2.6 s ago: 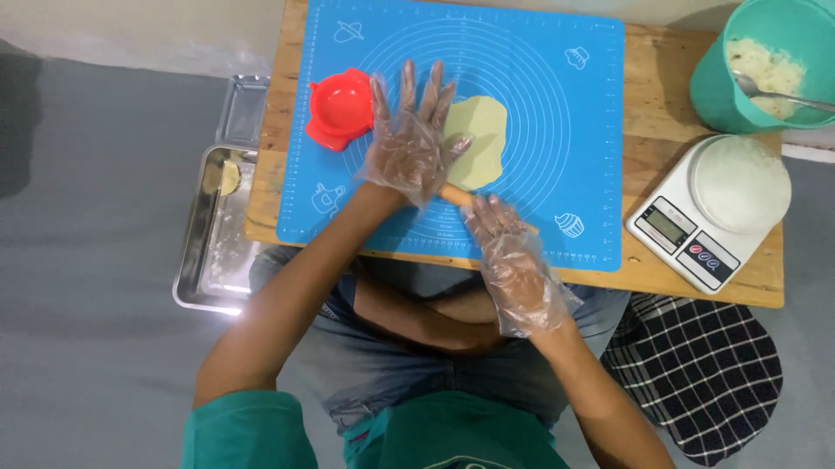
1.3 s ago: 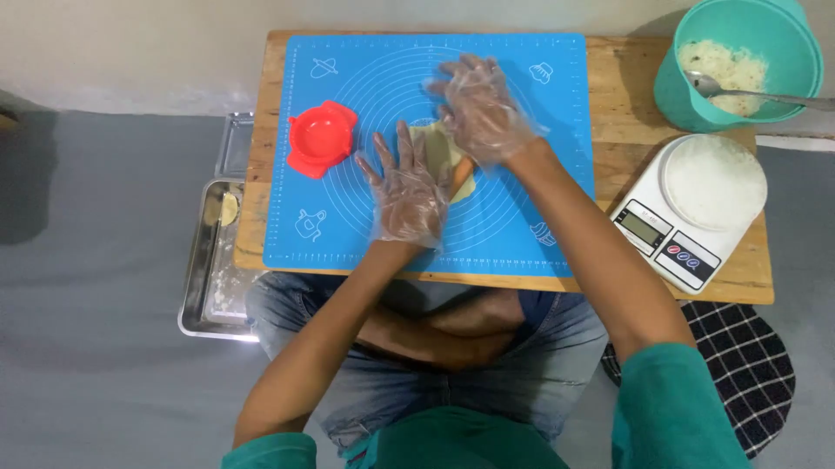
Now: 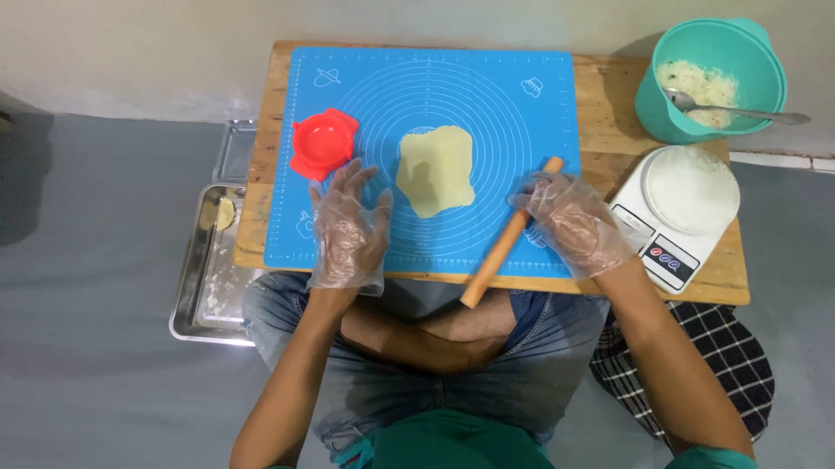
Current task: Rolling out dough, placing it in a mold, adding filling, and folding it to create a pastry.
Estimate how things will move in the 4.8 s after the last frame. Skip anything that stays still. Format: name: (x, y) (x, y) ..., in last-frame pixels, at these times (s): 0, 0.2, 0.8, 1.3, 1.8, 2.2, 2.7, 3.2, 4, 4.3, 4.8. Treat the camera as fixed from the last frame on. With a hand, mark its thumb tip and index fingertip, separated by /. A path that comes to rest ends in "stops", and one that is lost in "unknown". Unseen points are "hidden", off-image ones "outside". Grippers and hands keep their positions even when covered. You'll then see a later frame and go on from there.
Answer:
wooden rolling pin: (511, 233) (494, 212) (457, 159) (472, 137) (468, 113) stops
red plastic pastry mold: (324, 143) (324, 143) (324, 143) (324, 143) (324, 143) (324, 143) (324, 143) (340, 149) (364, 218) (356, 222) (356, 222)
left hand: (388, 195)/(375, 170) (378, 172)/(370, 151) (460, 114)/(451, 72) (480, 75)/(463, 57) (437, 260)/(445, 254) (472, 387)/(471, 389) (358, 238)/(338, 222) (370, 154)/(324, 130) (380, 264)/(355, 197) (377, 222)/(350, 157) (393, 192)/(372, 122)
right hand: (538, 225)/(520, 208) (538, 212)/(527, 201) (470, 172)/(478, 144) (482, 128)/(508, 112) (501, 138)/(502, 119) (488, 139)/(489, 108) (446, 141)/(427, 113) (453, 144)/(456, 131) (476, 124)/(464, 125) stops

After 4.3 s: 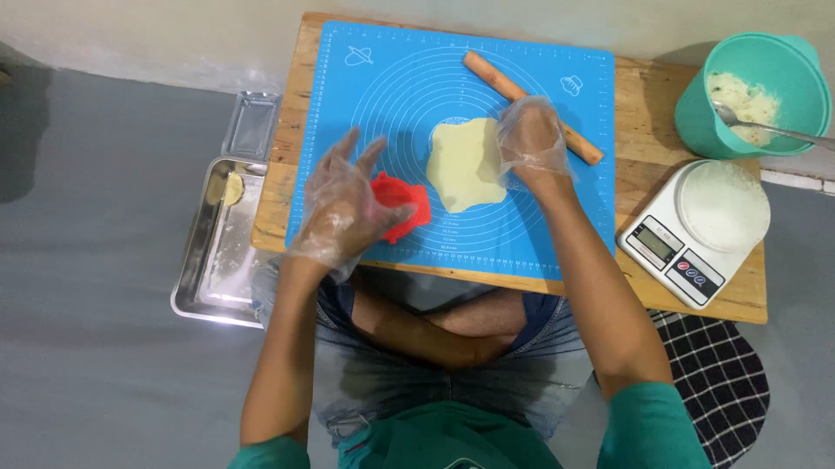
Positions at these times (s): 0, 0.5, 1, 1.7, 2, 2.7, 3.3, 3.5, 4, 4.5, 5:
flat dough sheet: (467, 164) (467, 164) (467, 164) (460, 178) (463, 177) (463, 175) (476, 192) (447, 203) (384, 221) (382, 204) (393, 221)
left hand: (410, 216)/(385, 144) (430, 186)/(414, 110) (425, 180)/(402, 113) (451, 153)/(459, 134) (465, 142)/(466, 136) (451, 171)/(446, 152) (444, 185)/(441, 165) (419, 186)/(418, 164) (354, 213)/(350, 200) (354, 176)/(348, 170) (358, 207)/(351, 203)
right hand: (507, 120)/(497, 117) (505, 121)/(498, 113) (505, 122)/(507, 116) (485, 147)/(487, 141) (475, 158)/(490, 119) (482, 157)/(495, 140) (504, 173)/(522, 152) (483, 186)/(499, 163) (414, 198)/(419, 180) (403, 164)/(412, 157) (414, 187)/(422, 183)

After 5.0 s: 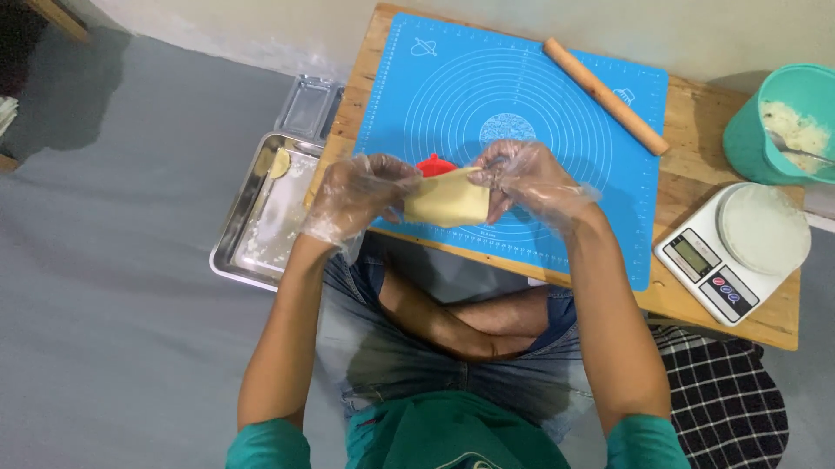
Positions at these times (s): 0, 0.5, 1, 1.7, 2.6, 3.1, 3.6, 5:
flat dough sheet: (447, 198) (436, 187) (433, 183) (440, 193) (435, 169) stops
left hand: (421, 178)/(411, 176) (409, 159)/(407, 151) (409, 149)/(407, 145) (419, 171)/(409, 171) (409, 135)/(408, 130) (413, 142)/(407, 137) (409, 133)/(401, 131) (407, 159)/(395, 154)
right hand: (471, 169)/(477, 168) (457, 155)/(463, 154) (454, 146)/(457, 149) (473, 172)/(472, 167) (461, 132)/(463, 134) (451, 133)/(462, 138) (452, 132)/(462, 144) (456, 139)/(462, 144)

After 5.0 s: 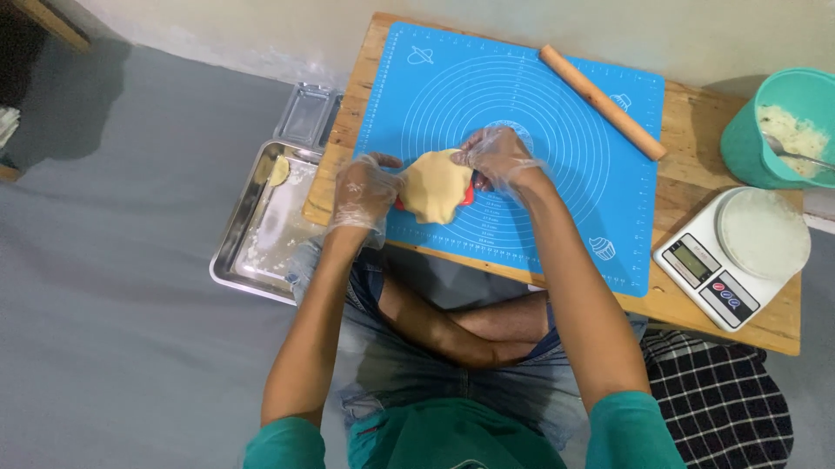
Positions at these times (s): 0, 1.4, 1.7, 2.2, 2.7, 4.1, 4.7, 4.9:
flat dough sheet: (434, 186) (455, 209) (462, 212) (452, 209) (445, 203) (434, 182) (446, 140) (439, 112)
left hand: (407, 173)/(396, 167) (446, 205)/(431, 196) (449, 205)/(434, 203) (444, 202)/(439, 200) (425, 186)/(430, 166) (409, 166)/(411, 147) (421, 142)/(427, 115) (416, 125)/(422, 95)
right hand: (456, 153)/(462, 157) (456, 184)/(452, 171) (447, 184)/(443, 172) (463, 197)/(453, 181) (463, 193)/(457, 178) (441, 153)/(447, 147) (469, 129)/(471, 113) (463, 123)/(465, 107)

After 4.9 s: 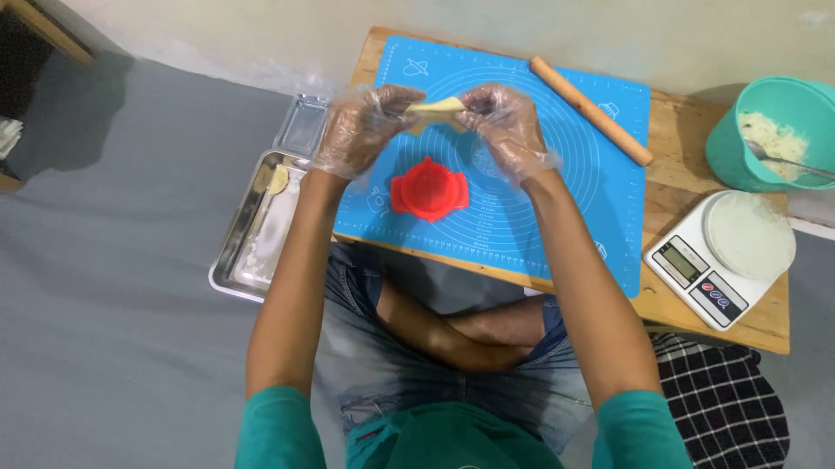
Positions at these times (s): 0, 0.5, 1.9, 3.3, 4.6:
flat dough sheet: (436, 112) (431, 174) (548, 193) (612, 217) (569, 210)
left hand: (413, 125)/(419, 95) (417, 199)/(420, 188) (522, 170)/(537, 141) (580, 209)/(571, 184) (527, 199)/(524, 191)
right hand: (459, 122)/(461, 107) (456, 198)/(457, 185) (563, 172)/(556, 159) (602, 195)/(603, 151) (578, 206)/(579, 192)

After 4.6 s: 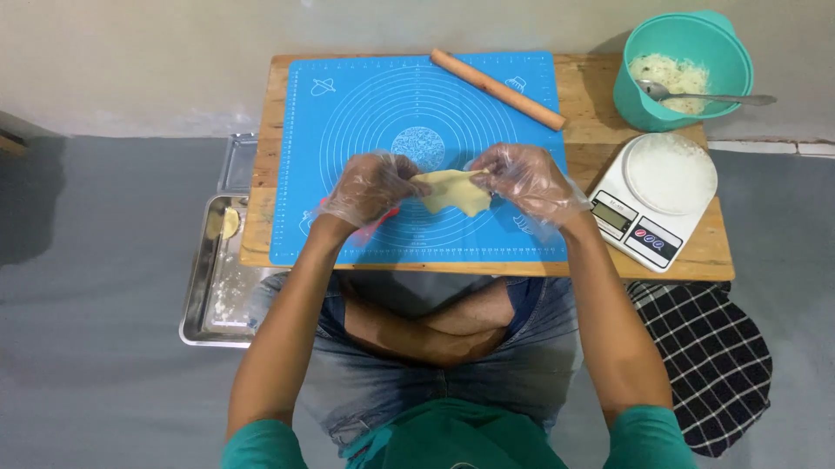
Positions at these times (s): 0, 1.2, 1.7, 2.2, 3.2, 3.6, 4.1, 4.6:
wooden rolling pin: (497, 90) (497, 90) (497, 90) (497, 90) (498, 84) (448, 148) (428, 168) (426, 172)
flat dough sheet: (453, 190) (438, 167) (438, 165) stops
red plastic pastry mold: (369, 216) (369, 216) (369, 216) (369, 216) (369, 216) (361, 186) (320, 172) (315, 172)
left hand: (426, 188)/(424, 181) (404, 164)/(403, 152) (423, 177)/(411, 170) (413, 188)/(402, 170) (438, 197)/(454, 167) (394, 214)/(372, 165) (349, 186)/(323, 143) (464, 100)/(438, 69)
right hand: (475, 183)/(474, 169) (466, 181)/(475, 165) (455, 188)/(479, 176) (470, 184)/(479, 176) (511, 89)/(528, 103) (478, 159)/(485, 157) (442, 193)/(458, 198) (447, 216)/(443, 177)

